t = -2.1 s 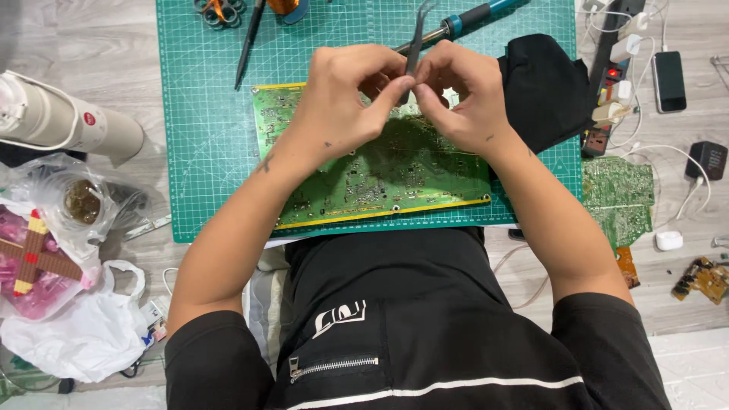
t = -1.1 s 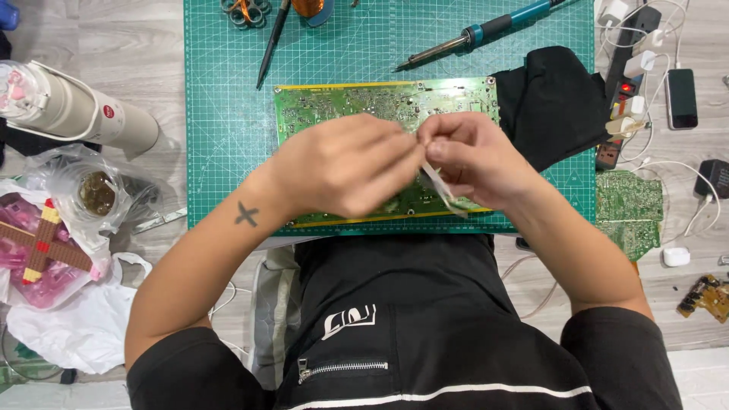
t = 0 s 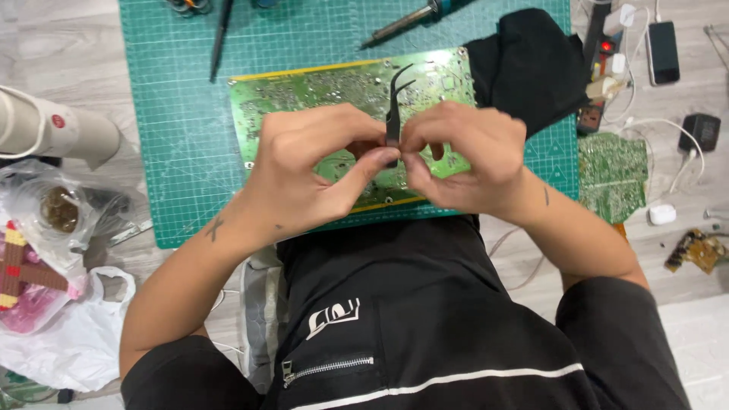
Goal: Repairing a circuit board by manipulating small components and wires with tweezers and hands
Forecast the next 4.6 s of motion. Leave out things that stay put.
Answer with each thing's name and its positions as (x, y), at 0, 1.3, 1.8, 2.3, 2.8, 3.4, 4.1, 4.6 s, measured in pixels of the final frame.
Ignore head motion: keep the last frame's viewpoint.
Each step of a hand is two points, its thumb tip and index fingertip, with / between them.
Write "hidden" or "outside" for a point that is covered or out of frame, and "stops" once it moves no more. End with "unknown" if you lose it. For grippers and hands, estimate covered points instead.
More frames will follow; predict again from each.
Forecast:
curved metal tweezers: (393, 117) (424, 128) (444, 196) (422, 158) (427, 164) (421, 154) (420, 121) (421, 117)
left hand: (398, 150)/(382, 149) (418, 137)/(415, 129) (438, 179)/(431, 152) (414, 159)/(417, 147) (413, 155)/(418, 147) (413, 158)/(416, 150) (420, 151)/(409, 152) (418, 150)/(407, 155)
right hand: (406, 139)/(409, 152) (426, 129)/(432, 130) (422, 148)/(427, 159) (424, 149)/(428, 153) (422, 146)/(428, 153) (433, 142)/(432, 150) (424, 164)/(464, 182) (423, 164)/(469, 188)

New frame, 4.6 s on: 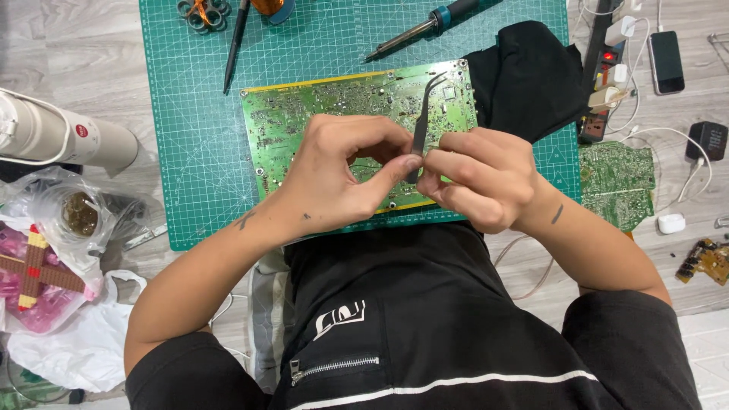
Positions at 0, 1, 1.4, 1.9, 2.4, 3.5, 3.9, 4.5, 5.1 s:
curved metal tweezers: (420, 128) (431, 163) (423, 131) (422, 133) (423, 133) (418, 130) (400, 169) (398, 140) (380, 96)
left hand: (418, 157)/(408, 163) (419, 162)/(424, 151) (422, 163)/(411, 162) (417, 167)/(403, 175) (417, 167)/(409, 174) (413, 158)/(405, 156) (407, 161)/(390, 182) (385, 136)/(387, 138) (380, 105)/(365, 97)
right hand: (423, 171)/(466, 193) (427, 157)/(464, 115) (424, 168)/(480, 184) (425, 177)/(468, 195) (424, 180)/(471, 191) (455, 123)/(488, 120) (402, 138)/(395, 132) (414, 123)/(404, 115) (396, 83)/(389, 75)

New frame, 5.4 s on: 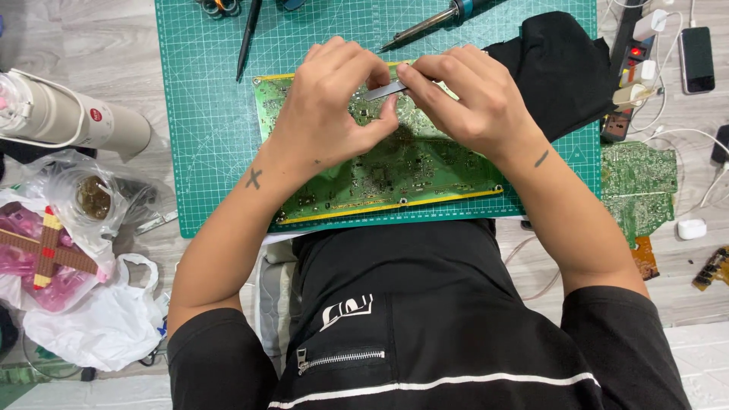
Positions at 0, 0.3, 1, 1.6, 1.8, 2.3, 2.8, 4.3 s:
curved metal tweezers: (396, 87) (395, 88) (397, 91) (391, 100) (391, 108) (400, 89) (407, 86) (418, 116)
thin copper wire: hidden hidden (284, 60) hidden hidden hidden hidden (434, 77)
left hand: (391, 97)/(379, 89) (385, 98)/(376, 90) (383, 94)/(376, 89) (373, 96)/(373, 88) (383, 105)/(381, 101) (388, 90)/(378, 103) (392, 82)/(381, 104) (407, 114)/(370, 130)
right hand: (411, 77)/(404, 66) (409, 85)/(400, 72) (395, 98)/(397, 82) (395, 101)/(385, 89) (392, 112)/(382, 131) (405, 95)/(402, 120) (412, 94)/(401, 117) (422, 127)/(414, 128)

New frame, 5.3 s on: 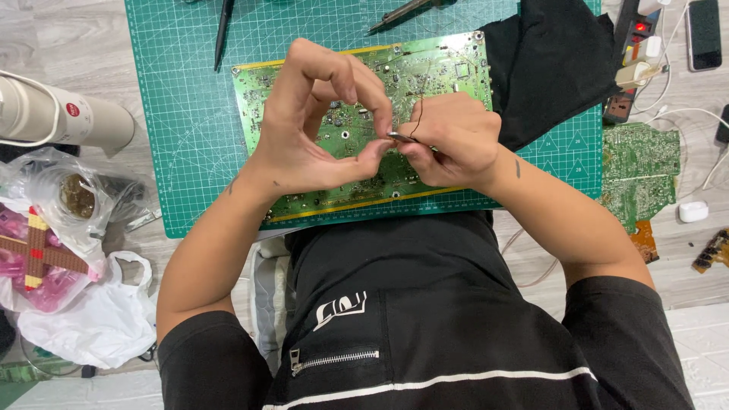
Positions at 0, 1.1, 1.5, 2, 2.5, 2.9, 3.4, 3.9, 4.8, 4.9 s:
curved metal tweezers: (408, 139) (398, 146) (397, 145) (397, 123) (396, 120) (395, 124) (395, 119) stops
thin copper wire: (420, 112) (409, 132) (399, 128) (409, 70) (412, 67) (408, 67) (407, 68) (402, 73) (395, 82) (395, 82)
left hand: (390, 133)/(345, 100) (375, 144)/(338, 87) (381, 143)/(345, 83) (382, 126)/(319, 135) (380, 122)/(322, 90) (380, 119)/(348, 74) (383, 119)/(351, 71) (387, 115)/(356, 68) (383, 107)/(342, 59) (386, 109)/(344, 62)
right hand: (406, 147)/(397, 138) (404, 152)/(396, 142) (400, 151)/(396, 137) (401, 134)/(397, 144) (402, 131)/(398, 141) (399, 136)/(387, 138) (401, 130)/(398, 132) (396, 130)/(391, 122) (394, 124)/(396, 115) (394, 124)/(396, 118)

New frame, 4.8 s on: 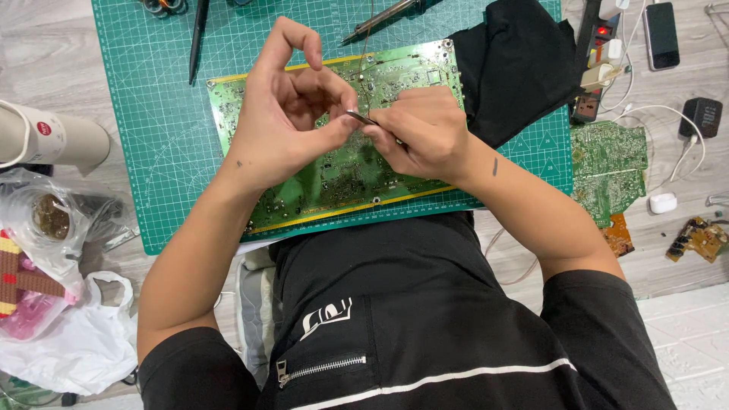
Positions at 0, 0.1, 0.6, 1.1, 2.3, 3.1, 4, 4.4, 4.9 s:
curved metal tweezers: (371, 123) (371, 124) (368, 135) (361, 146) (368, 138) (376, 119) (368, 127) (363, 130) (367, 108)
thin copper wire: (368, 91) (368, 91) (366, 115) hidden (257, 40) (385, 68) (294, 26) (258, 36) (371, 71)
left hand: (358, 115)/(314, 71) (360, 117)/(316, 73) (356, 135)/(340, 85) (351, 143)/(341, 90) (360, 132)/(320, 76) (357, 123)/(316, 63) (353, 129)/(329, 72) (350, 131)/(329, 69) (351, 111)/(288, 87)
right hand: (370, 132)/(371, 123) (370, 131)/(372, 125) (370, 145)/(369, 136) (362, 151)/(366, 134) (371, 141)/(378, 131) (382, 129)/(377, 136) (371, 136)/(366, 130) (370, 140)/(365, 129) (372, 118)/(372, 135)

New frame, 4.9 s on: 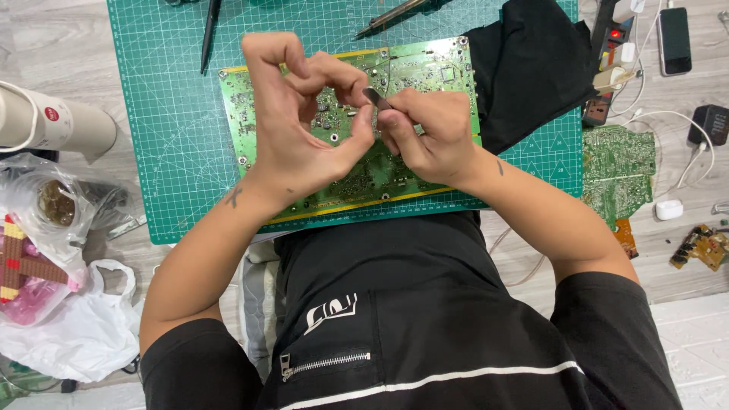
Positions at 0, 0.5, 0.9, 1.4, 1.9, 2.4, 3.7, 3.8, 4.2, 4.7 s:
curved metal tweezers: (382, 104) (388, 100) (383, 107) (379, 116) (376, 103) (367, 106) (394, 58) (402, 57) (390, 47) (420, 5)
thin copper wire: (388, 66) (400, 54) (394, 59) (380, 63) (357, 59) (336, 56) (326, 151) (328, 158) (372, 145) hidden
left hand: (368, 106)/(307, 78) (363, 104)/(342, 82) (376, 109)/(346, 90) (368, 116)/(342, 78) (359, 107)/(336, 48) (356, 73)/(360, 84) (367, 92)/(382, 88) (360, 83)/(381, 83) (345, 66)/(356, 67) (326, 41)/(337, 43)
right hand: (387, 113)/(384, 131) (394, 108)/(391, 141) (390, 117)/(386, 135) (386, 124)/(384, 136) (386, 110)/(382, 125) (372, 114)/(375, 110) (374, 79)/(387, 84) (373, 79)/(396, 73) (382, 65)/(385, 45) outside/(430, 0)

